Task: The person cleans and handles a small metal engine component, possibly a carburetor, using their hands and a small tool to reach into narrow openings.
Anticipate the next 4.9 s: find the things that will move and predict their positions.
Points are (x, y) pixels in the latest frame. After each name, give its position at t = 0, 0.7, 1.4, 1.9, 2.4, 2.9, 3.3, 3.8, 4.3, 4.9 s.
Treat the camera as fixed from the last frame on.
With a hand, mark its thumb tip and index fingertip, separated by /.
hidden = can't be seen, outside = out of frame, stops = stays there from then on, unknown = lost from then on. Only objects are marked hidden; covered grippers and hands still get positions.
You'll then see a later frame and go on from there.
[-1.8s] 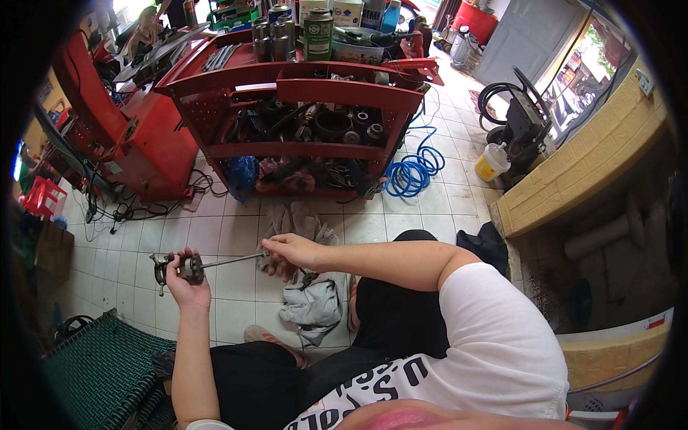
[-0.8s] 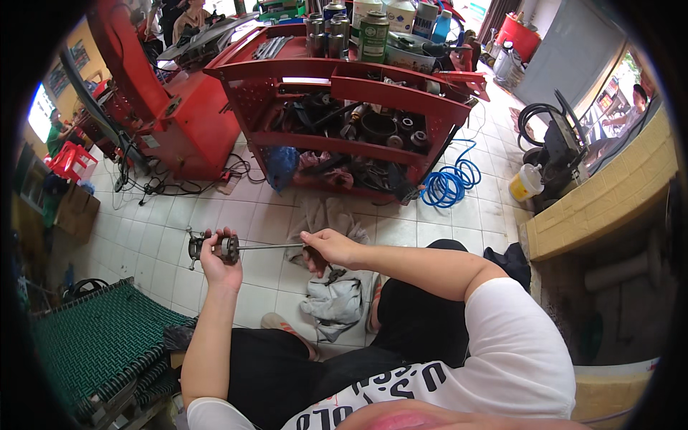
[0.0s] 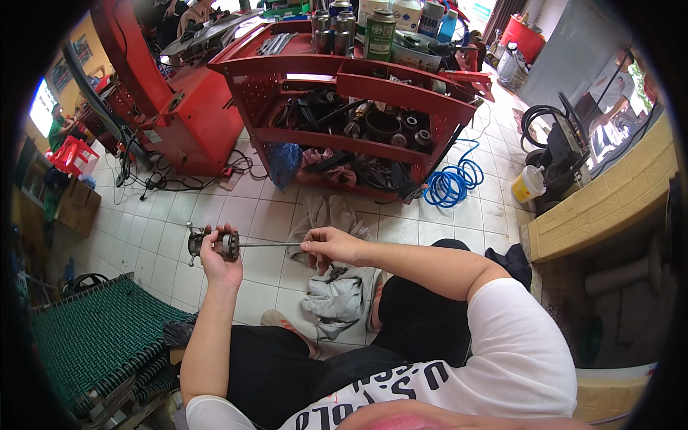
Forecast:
left hand: (216, 232)/(211, 227) (215, 231)/(213, 226) (214, 232)/(212, 227) (214, 232)/(211, 227) (215, 232)/(213, 228) (217, 233)/(214, 227) (218, 233)/(213, 227) (227, 241)/(219, 226) stops

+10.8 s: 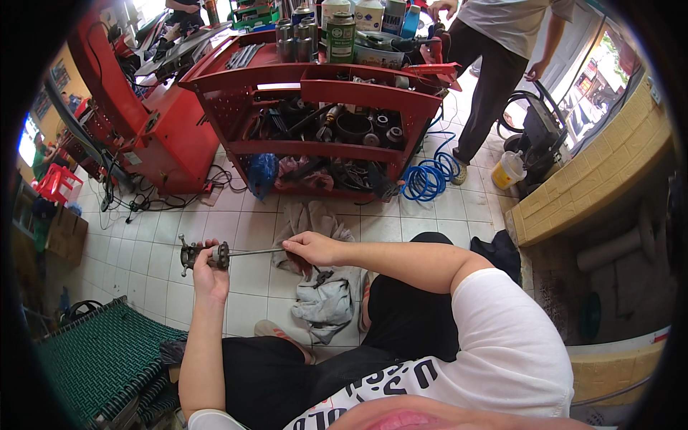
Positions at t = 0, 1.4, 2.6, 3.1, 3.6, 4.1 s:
right hand: (284, 244)/(290, 259) (283, 246)/(289, 257) (322, 162)/(312, 145) (291, 258)/(290, 250) (289, 243)/(289, 254) (288, 244)/(291, 258)

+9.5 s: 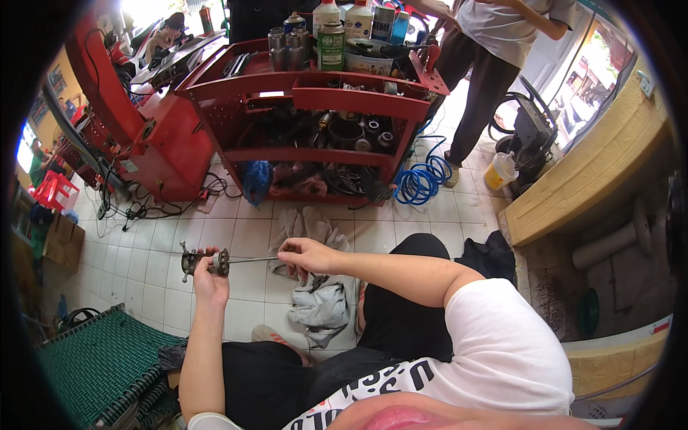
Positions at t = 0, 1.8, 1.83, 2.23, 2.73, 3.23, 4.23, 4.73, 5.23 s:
right hand: (281, 251)/(284, 263) (281, 254)/(287, 270) (281, 255)/(287, 270) (280, 264)/(288, 262) (282, 255)/(287, 267) (282, 261)/(287, 262) (284, 263)/(287, 262) stops

